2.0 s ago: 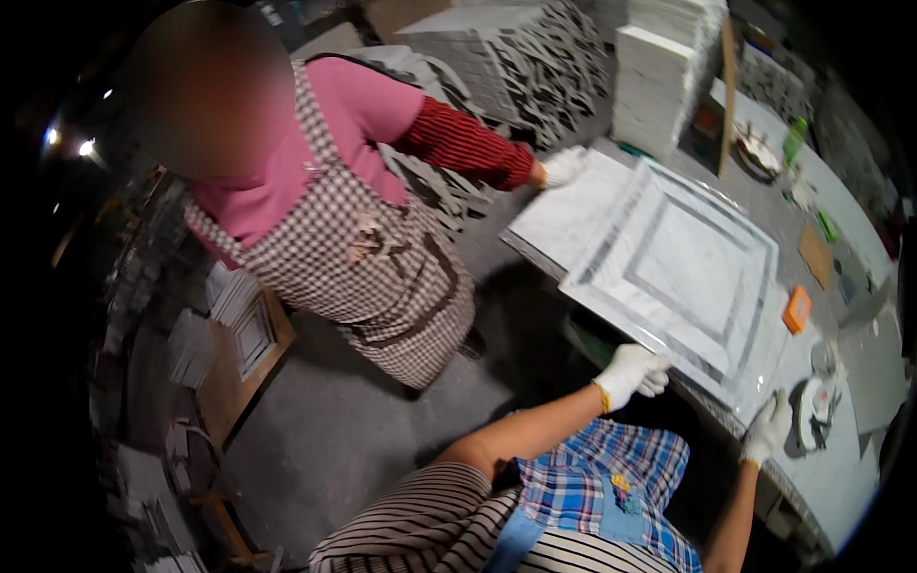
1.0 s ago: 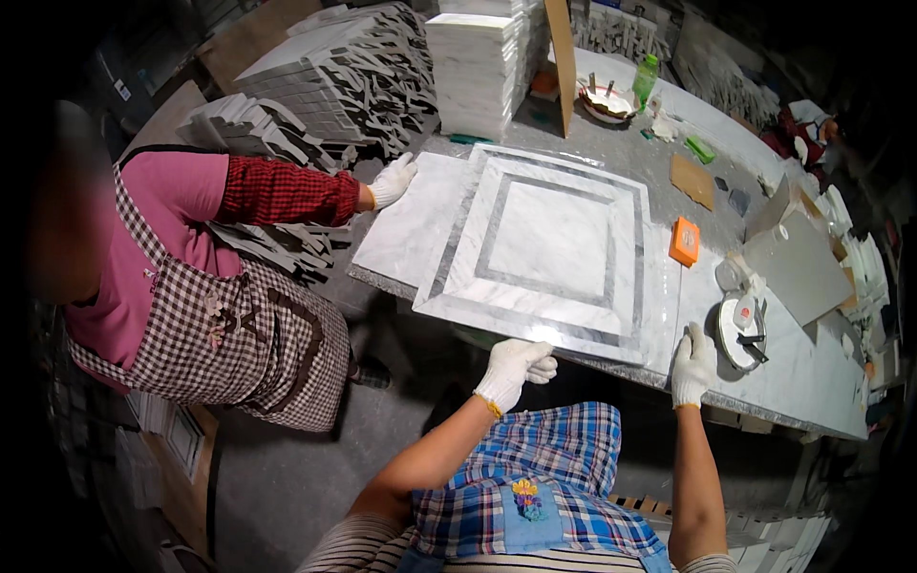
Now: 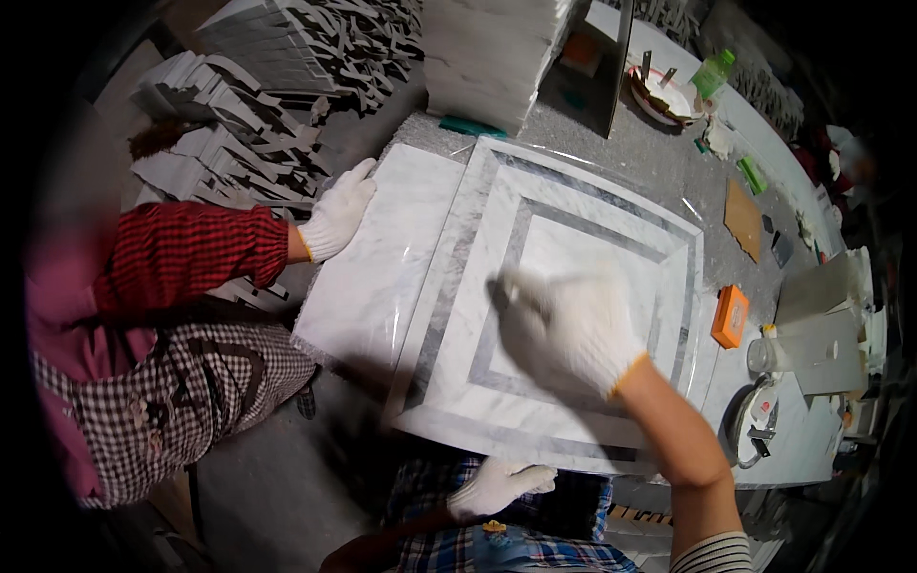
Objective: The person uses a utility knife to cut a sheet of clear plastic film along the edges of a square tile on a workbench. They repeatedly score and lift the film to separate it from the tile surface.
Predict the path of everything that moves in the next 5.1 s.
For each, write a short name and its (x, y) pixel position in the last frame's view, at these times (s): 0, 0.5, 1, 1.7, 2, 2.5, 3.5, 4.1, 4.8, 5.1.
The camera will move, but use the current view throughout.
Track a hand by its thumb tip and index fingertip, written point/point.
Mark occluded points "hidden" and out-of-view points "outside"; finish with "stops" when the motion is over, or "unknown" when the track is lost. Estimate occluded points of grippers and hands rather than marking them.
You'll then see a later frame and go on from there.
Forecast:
left hand: (548, 469)/(554, 468) (552, 440)/(552, 449) (540, 449)/(537, 445) (541, 480)/(546, 482) (532, 471)/(535, 473) (531, 464)/(533, 470) (537, 468)/(527, 485) (527, 449)/(534, 454) (532, 440)/(538, 451) (531, 434)/(534, 447)
right hand: (529, 303)/(519, 282) (522, 521)/(509, 498) (544, 465)/(536, 431) (560, 233)/(546, 199) (662, 452)/(670, 417) (679, 440)/(686, 425) (682, 445)/(692, 428) (686, 440)/(695, 422) (682, 429)/(692, 411) (684, 427)/(692, 411)

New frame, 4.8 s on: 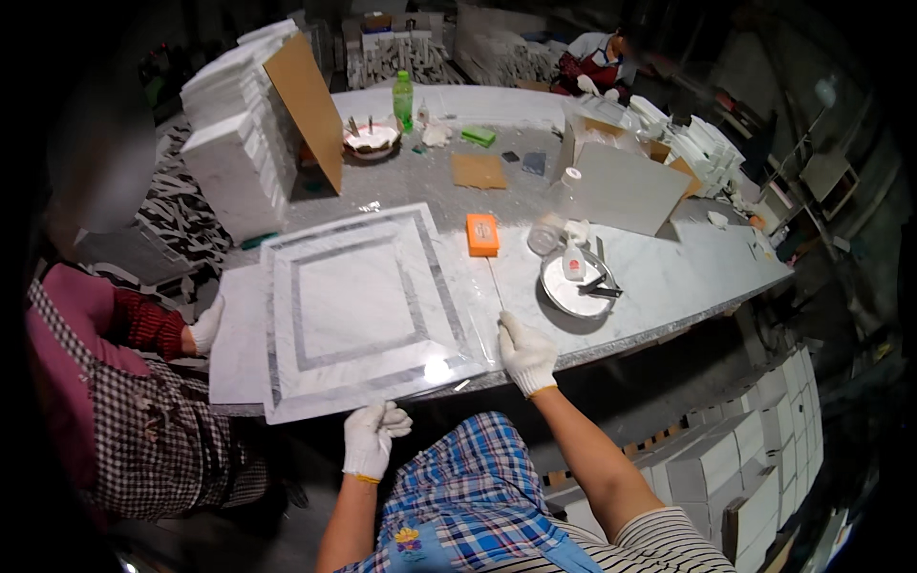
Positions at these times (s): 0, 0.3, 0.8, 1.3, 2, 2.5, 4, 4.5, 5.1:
square white marble tile with grey inlaid borders: (354, 302) (354, 302) (354, 302) (354, 302) (354, 302) (354, 302) (354, 302) (354, 309) (346, 322)
clear plastic film sheet: (360, 302) (360, 302) (360, 302) (360, 302) (360, 302) (360, 302) (360, 302) (358, 308) (351, 320)
left hand: (377, 398)/(393, 407) (375, 396)/(390, 407) (375, 394)/(390, 404) (379, 393)/(386, 413) (378, 388)/(385, 406) (377, 386)/(386, 404) (389, 399)/(403, 410) (392, 401)/(412, 411) (351, 422)/(369, 431)
right hand: (502, 330)/(504, 315) (503, 328)/(504, 314) (503, 327)/(503, 313) (503, 328)/(503, 313) (500, 325)/(500, 311) (499, 323)/(499, 307) (421, 253)/(421, 236) (395, 210)/(403, 207) (415, 230)/(428, 228)

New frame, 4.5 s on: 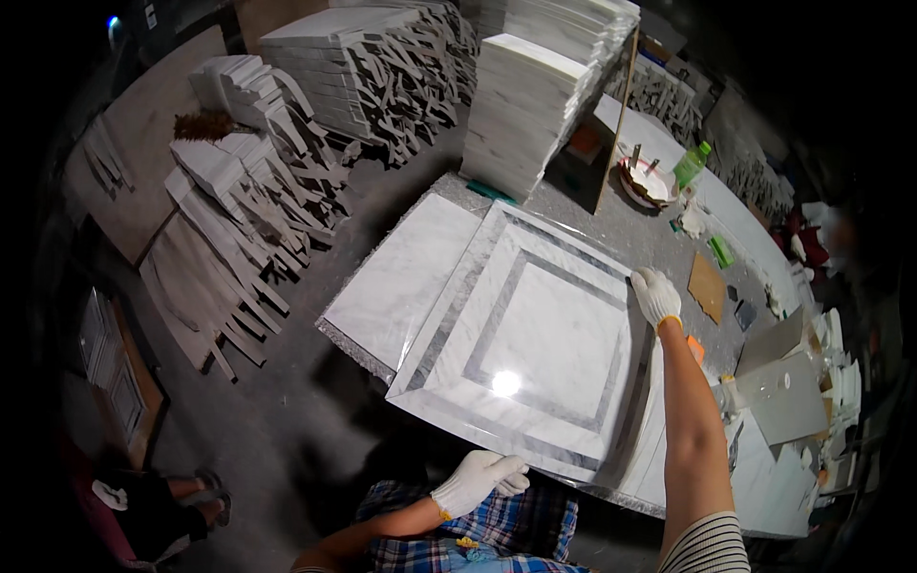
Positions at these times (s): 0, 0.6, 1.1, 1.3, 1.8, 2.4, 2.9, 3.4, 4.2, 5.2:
square white marble tile with grey inlaid borders: (542, 341) (528, 350) (524, 356) (520, 362) (520, 367) (521, 369) (522, 361) (525, 352) (535, 352) (536, 360)
clear plastic film sheet: (545, 341) (531, 349) (526, 358) (522, 363) (522, 369) (522, 371) (522, 362) (525, 354) (534, 352) (532, 358)
left hand: (519, 459)/(523, 473) (465, 448)/(471, 464) (410, 384)/(413, 405) (400, 366)/(402, 383) (382, 427)/(388, 442) (421, 496)/(402, 468) (451, 509)/(426, 487) (493, 526)/(493, 514) (412, 316)/(390, 303) (432, 375)/(392, 376)
right hand: (635, 275)/(638, 274) (641, 311)/(647, 313) (640, 371)/(651, 383) (635, 398)/(647, 408) (635, 439)/(648, 425) (622, 470)/(639, 455) (636, 441)/(649, 426) (649, 394)/(653, 396) (639, 423)/(650, 413) (636, 373)/(642, 383)

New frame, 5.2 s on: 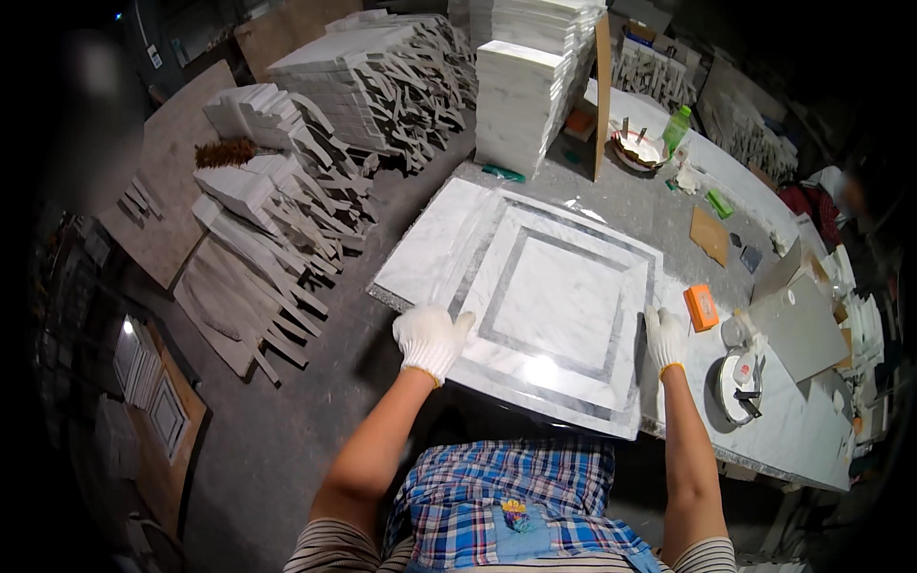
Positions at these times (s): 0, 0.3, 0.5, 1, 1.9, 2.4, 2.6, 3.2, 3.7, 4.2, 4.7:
left hand: (470, 318)/(436, 326) (454, 322)/(428, 326) (421, 326)/(406, 318) (546, 441)/(541, 448) (573, 420)/(572, 429) (567, 422)/(565, 427) stops
right hand: (650, 309)/(659, 321) (657, 310)/(664, 308) (671, 341)/(684, 329) (673, 394)/(684, 381) (671, 404)/(680, 389) (644, 443)/(645, 419) (651, 445)/(655, 424) (645, 421)/(635, 431) (619, 433)/(610, 440) (670, 449)/(668, 447) (747, 405)/(753, 396)

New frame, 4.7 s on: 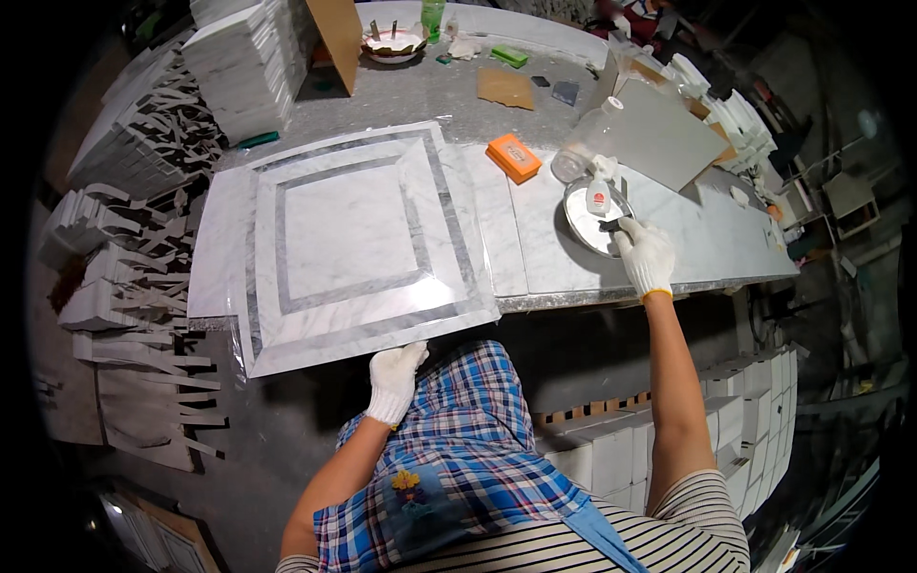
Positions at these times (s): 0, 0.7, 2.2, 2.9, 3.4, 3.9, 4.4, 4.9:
dark utility knife blade: (610, 225) (615, 228) (424, 364) (451, 347) (333, 329) (280, 345) stops
left hand: (421, 341)/(425, 355) (421, 343)/(426, 351) (448, 369)/(444, 385) (374, 362)/(388, 380) (370, 350)/(384, 363) (376, 349)/(385, 363) stops
right hand: (622, 234)/(625, 222) (618, 226)/(621, 225) (452, 396)/(455, 348) (468, 362)/(465, 361) (350, 323)/(349, 316) (301, 334)/(283, 331) stops

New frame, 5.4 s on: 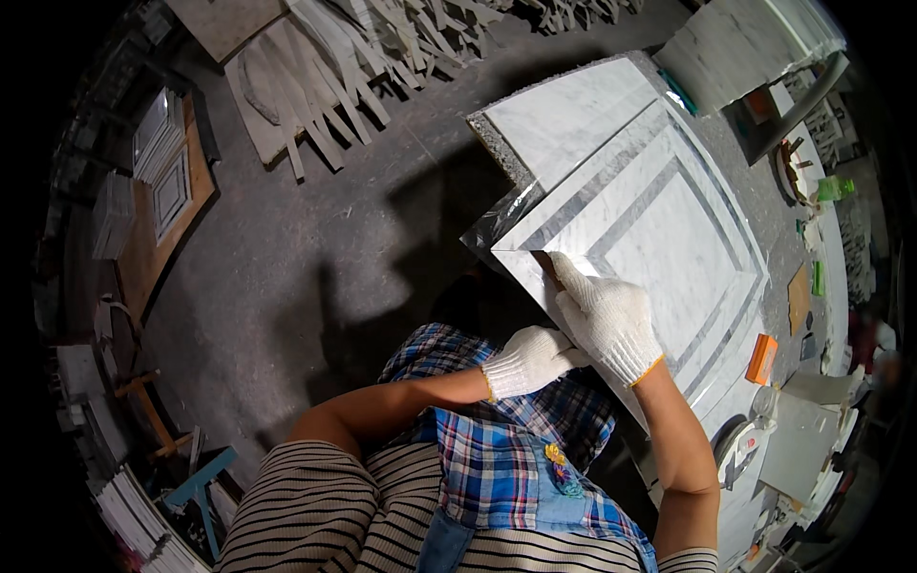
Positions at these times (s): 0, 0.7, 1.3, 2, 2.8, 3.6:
dark utility knife blade: (546, 265) (545, 266) (542, 266) (574, 263) (546, 266) (544, 266)

